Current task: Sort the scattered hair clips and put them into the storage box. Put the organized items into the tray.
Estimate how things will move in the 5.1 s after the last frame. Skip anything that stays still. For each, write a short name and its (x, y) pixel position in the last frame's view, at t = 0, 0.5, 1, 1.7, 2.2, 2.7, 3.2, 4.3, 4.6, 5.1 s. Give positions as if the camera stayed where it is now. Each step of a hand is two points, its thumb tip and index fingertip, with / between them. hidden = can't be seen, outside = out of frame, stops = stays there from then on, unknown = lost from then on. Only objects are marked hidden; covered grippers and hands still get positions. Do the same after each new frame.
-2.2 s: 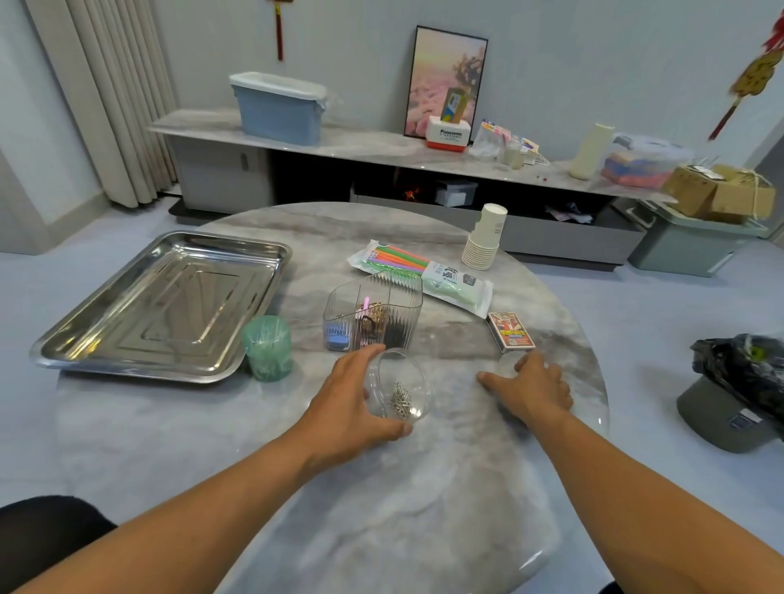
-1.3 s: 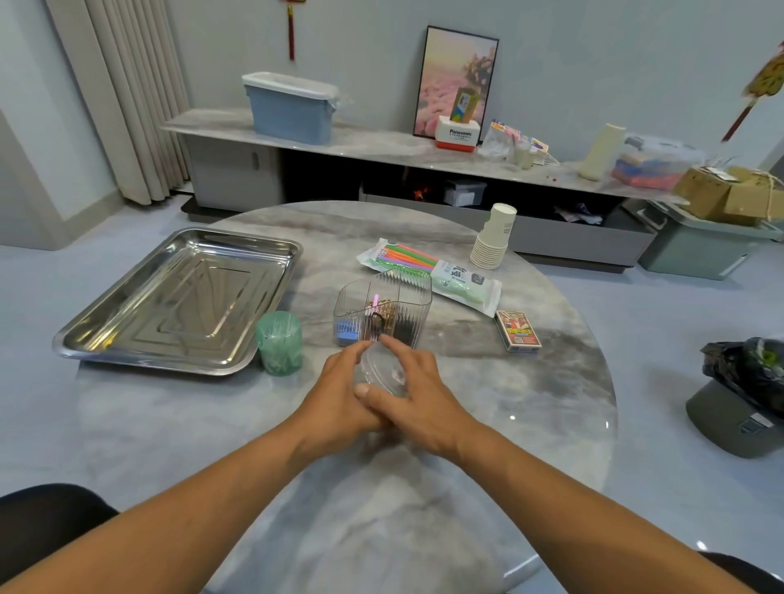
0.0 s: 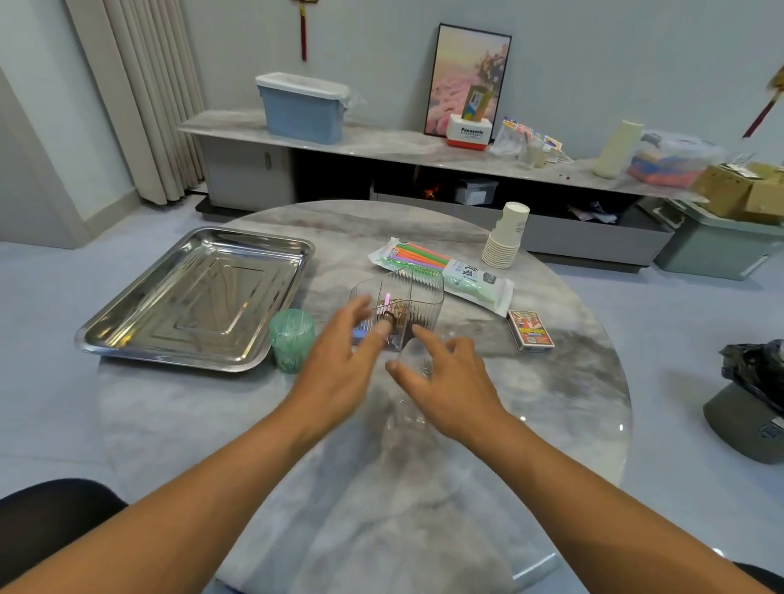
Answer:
clear round lid with label: (425, 355) (431, 365) (437, 374) stops
stainless steel tray: (208, 296) (206, 292) (215, 311) (269, 326) (273, 335) stops
clear ribbed organizer box with hair clips: (397, 309) (397, 309) (393, 311) (379, 242) (292, 259) (317, 263) stops
pack of colorful straws: (443, 273) (443, 273) (443, 273) (443, 273) (443, 273) (438, 272) (433, 270) (258, 184) (216, 271) (213, 322)
left hand: (386, 324)/(376, 294) (260, 368)/(257, 330) (296, 376)/(302, 372) (335, 356)/(343, 352) (296, 295)/(253, 246) (338, 290)/(287, 265) (339, 270)/(284, 255) (188, 203)/(222, 216) (175, 234)/(236, 258) (219, 332)/(219, 300)
right hand: (392, 359)/(416, 325) (397, 350)/(422, 329) (417, 317)/(427, 315) (411, 243)/(421, 251) (336, 246)/(339, 247) (349, 233)/(337, 235) (433, 290)/(436, 249) (250, 182)/(266, 178) (213, 259)/(244, 245) (225, 326)/(248, 308)

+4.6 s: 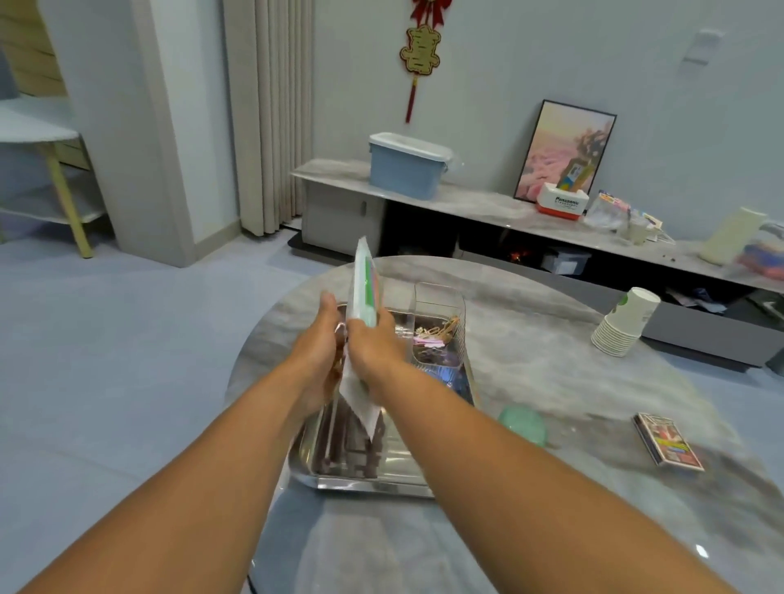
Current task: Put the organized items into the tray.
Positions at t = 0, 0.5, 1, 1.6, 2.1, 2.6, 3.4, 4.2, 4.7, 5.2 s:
clear round plastic container: (577, 500) (577, 500) (577, 500) (581, 514) (558, 441) (439, 397) (429, 414) stops
clear round lid with label: (586, 490) (586, 490) (586, 490) (589, 495) (566, 423) (443, 381) (434, 399) stops
pack of colorful straws: (361, 333) (342, 382) (362, 390) stops
stack of green plastic cups: (522, 427) (522, 427) (522, 427) (549, 441) (459, 364) (402, 348) (450, 360) (452, 357) (442, 360) (442, 360)
colorful small card box: (669, 442) (669, 442) (669, 442) (669, 442) (669, 442) (669, 442) (669, 442) (673, 444) (607, 400) (394, 246)
left hand: (332, 292)/(376, 319) (343, 392)/(343, 356) (423, 346)/(425, 311) (534, 467)/(535, 397) (461, 386)/(443, 323) (409, 376)/(395, 316) (456, 389)/(441, 315) (486, 332)/(434, 295) (414, 297)/(408, 312) (415, 249)/(426, 260)
right hand: (353, 317)/(376, 304) (349, 385)/(366, 367) (431, 364)/(413, 374) (554, 476)/(537, 428) (526, 447)/(556, 368) (423, 418)/(439, 350) (503, 431)/(511, 382) (602, 425)/(604, 395) (599, 403)/(619, 403) (396, 286)/(406, 257)

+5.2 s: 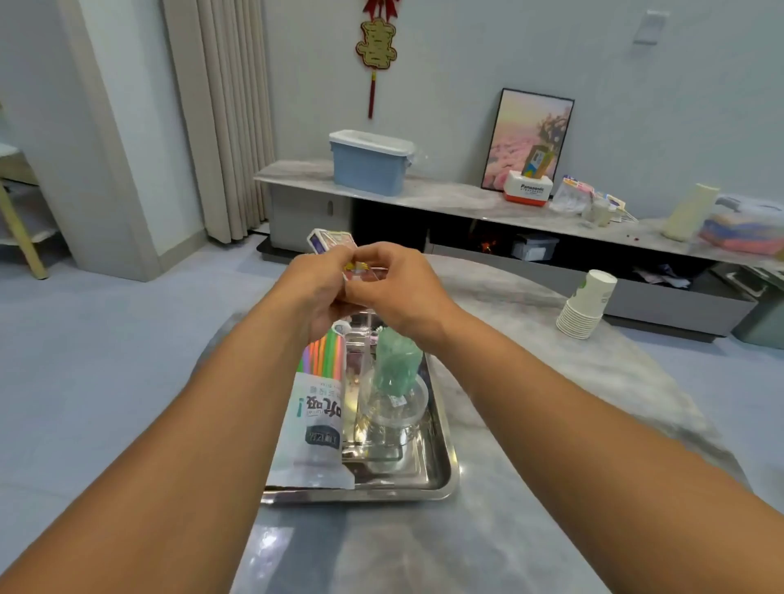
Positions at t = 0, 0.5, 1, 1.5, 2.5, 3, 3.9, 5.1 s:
stainless steel tray: (358, 410) (358, 410) (358, 410) (356, 399) (455, 365) (464, 356) stops
colorful small card box: (333, 247) (359, 337) (362, 335) (473, 301) stops
stack of white paper cups: (586, 305) (586, 305) (586, 305) (586, 305) (586, 305) (586, 305) (577, 299) (537, 274)
left hand: (355, 248)/(368, 259) (359, 323)/(354, 341) (363, 362)/(362, 334) (350, 335)/(352, 308) (418, 300)/(411, 305) (433, 291)/(416, 293) (492, 242)/(480, 228) (476, 278)/(487, 294)
right hand: (334, 289)/(344, 258) (419, 292)/(426, 297) (437, 361)/(423, 359) (428, 377)/(435, 387) (512, 359)/(523, 363) (519, 341)/(530, 361) (552, 309)/(590, 303) (540, 284)/(577, 212)

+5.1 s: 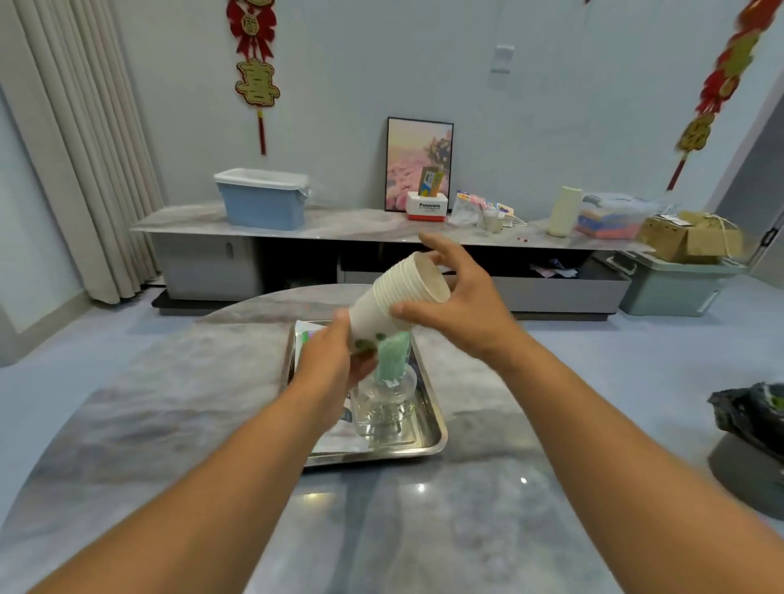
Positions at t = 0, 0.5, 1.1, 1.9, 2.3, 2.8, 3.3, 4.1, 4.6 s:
stainless steel tray: (364, 398) (364, 398) (364, 398) (364, 398) (364, 398) (364, 398) (364, 398) (357, 388) (356, 338)
stack of green plastic cups: (393, 355) (393, 355) (393, 355) (364, 379) (374, 412) stops
stack of white paper cups: (394, 301) (419, 368) (413, 399) (417, 397) (420, 397) (417, 396) (418, 397) (401, 312) (401, 312)
left hand: (344, 313)/(360, 326) (380, 391)/(391, 410) (372, 376)/(360, 351) (376, 388)/(356, 342) (385, 433)/(376, 379) (375, 437)/(358, 383) (377, 414)/(350, 366) (327, 458)/(280, 394) (336, 385)/(309, 341)
right hand: (393, 313)/(419, 237) (410, 373)/(426, 321) (399, 413)/(418, 337) (400, 426)/(441, 348) (408, 433)/(437, 358) (403, 434)/(431, 363) (399, 442)/(434, 369) (401, 448)/(425, 410) (390, 377)/(418, 358)

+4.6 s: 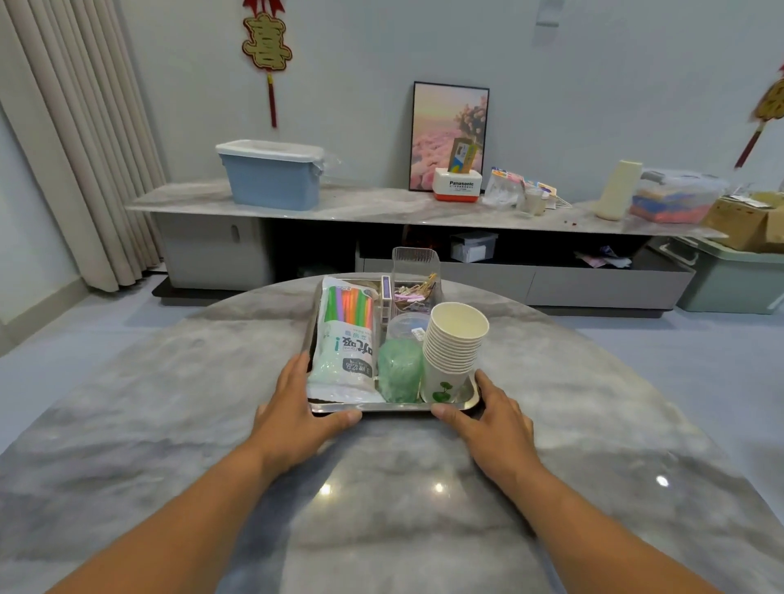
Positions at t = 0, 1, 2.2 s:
stainless steel tray: (386, 345) (387, 310) (387, 301)
left hand: (360, 411)/(323, 349) (363, 352)/(334, 315) (351, 327)/(301, 288)
right hand: (433, 400)/(465, 372) (427, 349)/(467, 329) (445, 356)/(480, 331)

